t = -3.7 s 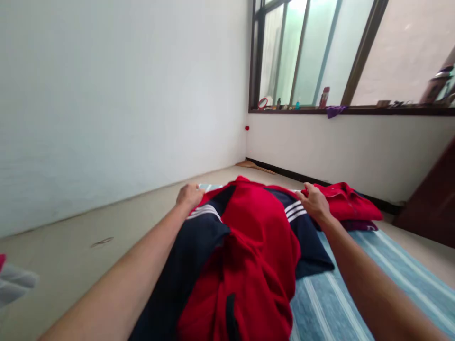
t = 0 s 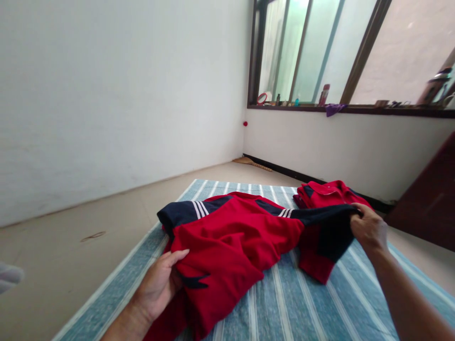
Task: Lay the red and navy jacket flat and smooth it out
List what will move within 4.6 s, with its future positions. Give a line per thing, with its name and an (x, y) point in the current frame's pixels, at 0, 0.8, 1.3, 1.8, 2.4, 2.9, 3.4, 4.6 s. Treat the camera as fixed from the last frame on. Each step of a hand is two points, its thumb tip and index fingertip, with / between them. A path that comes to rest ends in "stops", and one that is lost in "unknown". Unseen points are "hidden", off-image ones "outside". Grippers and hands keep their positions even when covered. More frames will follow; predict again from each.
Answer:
red and navy jacket: (235, 248) (232, 251) (229, 249) (234, 252) (241, 265) (239, 276) (238, 275) (240, 249)
left hand: (190, 255)/(194, 243) (200, 268)/(202, 255) (195, 258)/(199, 245) (166, 246)/(173, 235) (155, 260)/(166, 258) (148, 291)/(156, 279) (157, 288)/(149, 286) (206, 188)/(202, 184)
right hand: (350, 213)/(348, 204) (290, 249)/(293, 258) (280, 243)/(279, 231) (313, 228)/(310, 219) (320, 252)/(306, 250) unknown

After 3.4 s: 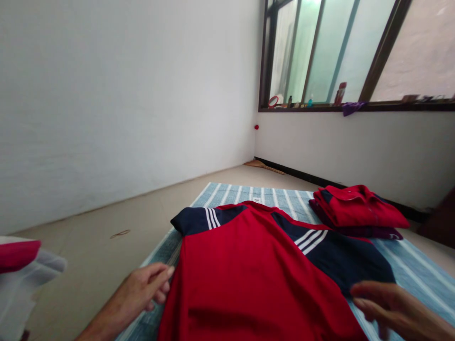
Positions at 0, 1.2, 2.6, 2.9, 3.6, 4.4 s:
red and navy jacket: (255, 279) (255, 253) hidden (262, 279) (259, 279) (252, 308)
left hand: (179, 286)/(172, 283) (221, 190)/(217, 186) unknown
right hand: (352, 305)/(346, 298) (289, 186)/(292, 181) (345, 288)/(347, 298) (335, 324)/outside (336, 335)/(328, 310) unknown

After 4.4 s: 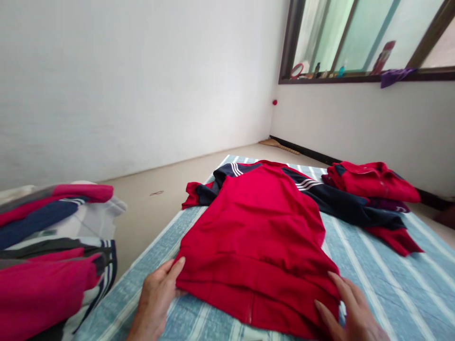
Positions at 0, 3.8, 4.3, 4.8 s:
red and navy jacket: (262, 237) (262, 223) (264, 221) (259, 224)
left hand: (187, 260)/(188, 257) (190, 159)/(175, 152) (236, 195)/(233, 187) (242, 206)/(236, 196)

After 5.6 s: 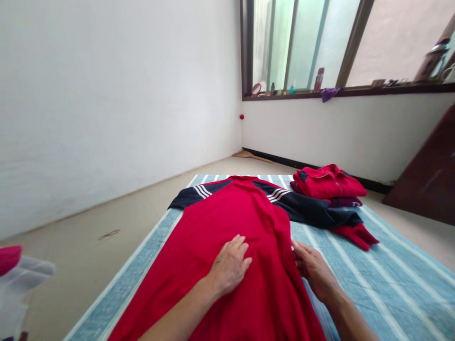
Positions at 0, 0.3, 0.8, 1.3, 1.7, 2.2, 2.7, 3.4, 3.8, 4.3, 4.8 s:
red and navy jacket: (231, 254) (230, 251) (230, 251) (234, 251) (234, 252) (231, 249) (232, 248) (236, 253) (236, 263) (235, 266) (237, 270)
left hand: (246, 259)/(247, 247) (266, 264)/(267, 250) (267, 266)/(268, 250) (282, 280)/(277, 255) (278, 272)/(274, 252) (266, 265)/(270, 252) (269, 266)/(270, 251) (280, 272)/(272, 249) (299, 282)/(287, 256) (280, 283)/(273, 259) (155, 288)/(151, 281)
right hand: (290, 244)/(285, 249) (282, 261)/(278, 249) (276, 252)/(278, 258) (293, 236)/(281, 242) (289, 248)/(284, 246) (279, 251)/(279, 244) (290, 240)/(281, 247) (296, 245)/(294, 247) (300, 254)/(298, 252) (293, 260)/(295, 255) (309, 316)/(312, 302)

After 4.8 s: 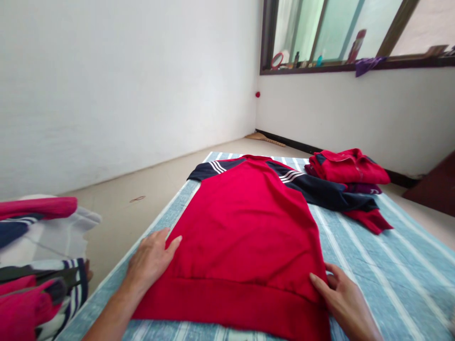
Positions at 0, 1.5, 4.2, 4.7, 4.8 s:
red and navy jacket: (247, 232) (244, 243) (243, 209) stops
left hand: (180, 237)/(175, 232) (179, 250)/(184, 238) unknown
right hand: (309, 273)/(312, 265) (318, 287)/(324, 269) unknown

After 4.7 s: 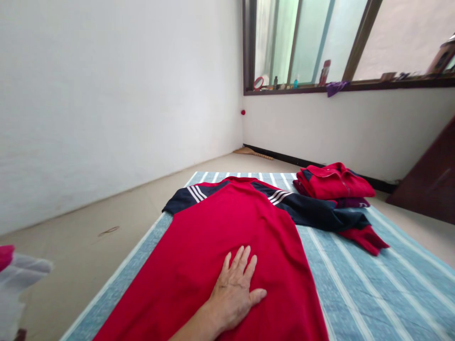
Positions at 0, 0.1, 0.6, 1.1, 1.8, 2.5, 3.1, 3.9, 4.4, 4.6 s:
red and navy jacket: (229, 256) (229, 256) (229, 256) (229, 256) (229, 256) (231, 220) (234, 225) (230, 224) (238, 224) (237, 223)
left hand: (263, 293)/(257, 258) (264, 295)/(259, 259) (222, 253)/(210, 237) (205, 249)/(193, 237) (272, 221)/(266, 210) (274, 221)/(266, 211) unknown

